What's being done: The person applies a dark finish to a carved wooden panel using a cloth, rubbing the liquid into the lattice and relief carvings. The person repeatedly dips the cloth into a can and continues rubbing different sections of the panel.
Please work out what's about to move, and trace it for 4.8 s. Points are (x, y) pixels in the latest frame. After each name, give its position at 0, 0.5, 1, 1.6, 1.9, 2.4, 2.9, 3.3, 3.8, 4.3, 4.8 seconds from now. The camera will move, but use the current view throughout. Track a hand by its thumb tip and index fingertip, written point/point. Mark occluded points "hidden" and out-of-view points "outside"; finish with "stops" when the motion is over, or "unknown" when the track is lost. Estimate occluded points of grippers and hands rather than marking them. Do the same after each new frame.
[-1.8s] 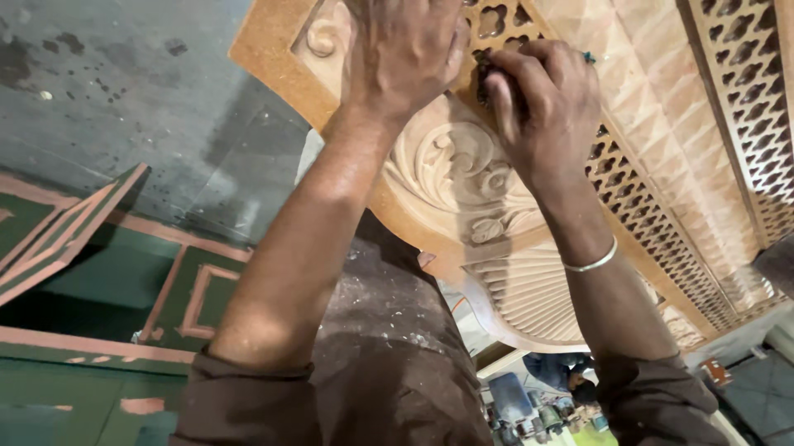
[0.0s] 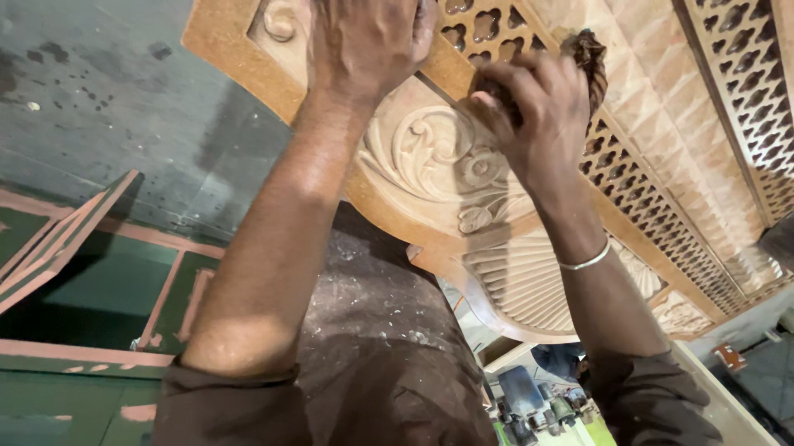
dark stained patterned cloth: (573, 72) (575, 70) (583, 80) (583, 63) (586, 49) (589, 56) (593, 59) (583, 59) (596, 53) (584, 38) (560, 52)
right hand: (481, 86)/(492, 66) (490, 78)/(491, 58) (491, 58)/(498, 52) (515, 86)/(499, 62) (542, 61)/(534, 32) (487, 20)/(499, 9) (495, 27)/(497, 18) (558, 49)/(559, 37) (515, 58)/(522, 50) (528, 42)/(524, 31) (509, 52)/(516, 41)

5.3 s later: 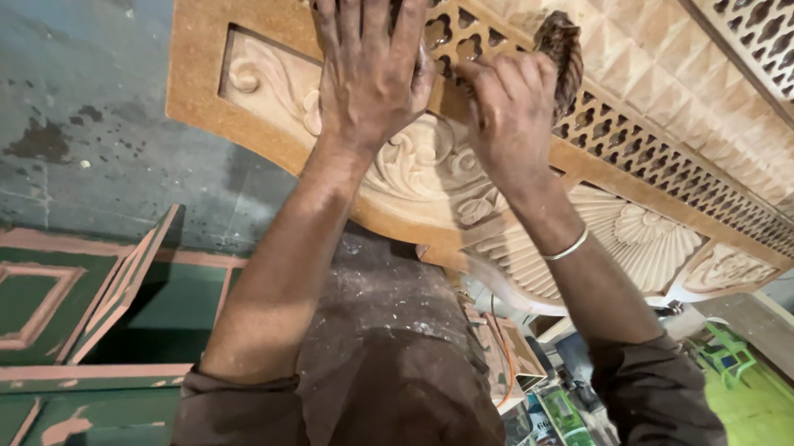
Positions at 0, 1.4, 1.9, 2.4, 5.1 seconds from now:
right hand: (478, 83)/(469, 72) (471, 84)/(475, 72) (477, 82)/(478, 75) (508, 98)/(494, 86) (509, 100)/(497, 94)

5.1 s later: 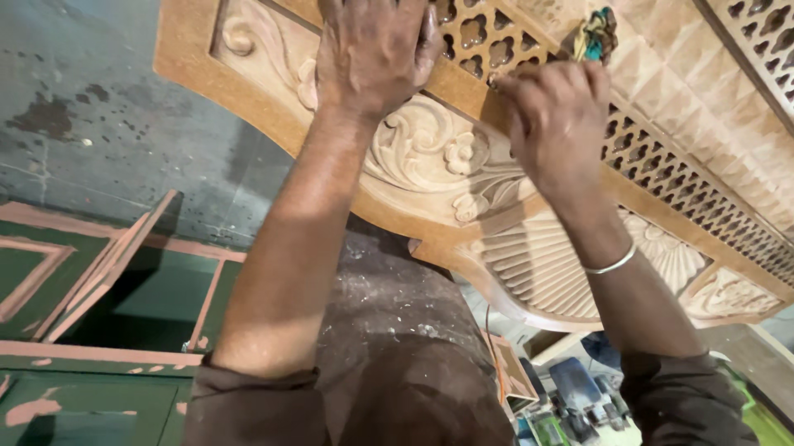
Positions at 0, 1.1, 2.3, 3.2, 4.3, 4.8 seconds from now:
dark stained patterned cloth: (581, 55) (599, 72) (614, 46) (648, 27) (595, 61) (573, 71)
right hand: (521, 93)/(509, 85) (490, 141)/(510, 98) (547, 95)/(548, 64) (576, 80)/(582, 58) (548, 93)/(534, 91) (552, 122)/(577, 79)

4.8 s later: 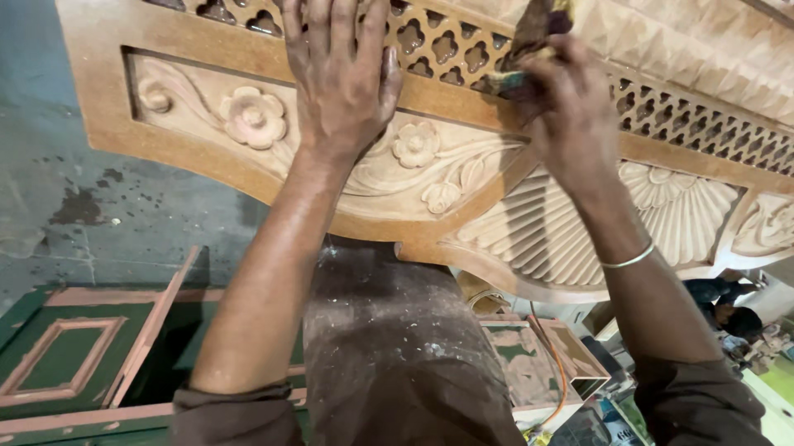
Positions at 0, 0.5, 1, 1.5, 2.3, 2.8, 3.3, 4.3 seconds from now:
dark stained patterned cloth: (531, 52) (540, 74) (518, 83) (516, 77) (508, 94) (526, 84) (514, 85) (519, 89)
left hand: (379, 57)/outside (394, 64)/outside (392, 61)/(373, 4) (392, 57)/(377, 9) (388, 60)/(365, 6) (393, 57)/outside (389, 47)/outside (378, 63)/outside
right hand: (524, 110)/(535, 60) (560, 96)/(552, 57) (515, 62)/(525, 48) (510, 43)/(515, 42) (509, 68)/(507, 56) (545, 83)/(550, 46) (524, 92)/(506, 63) (518, 92)/(513, 82)

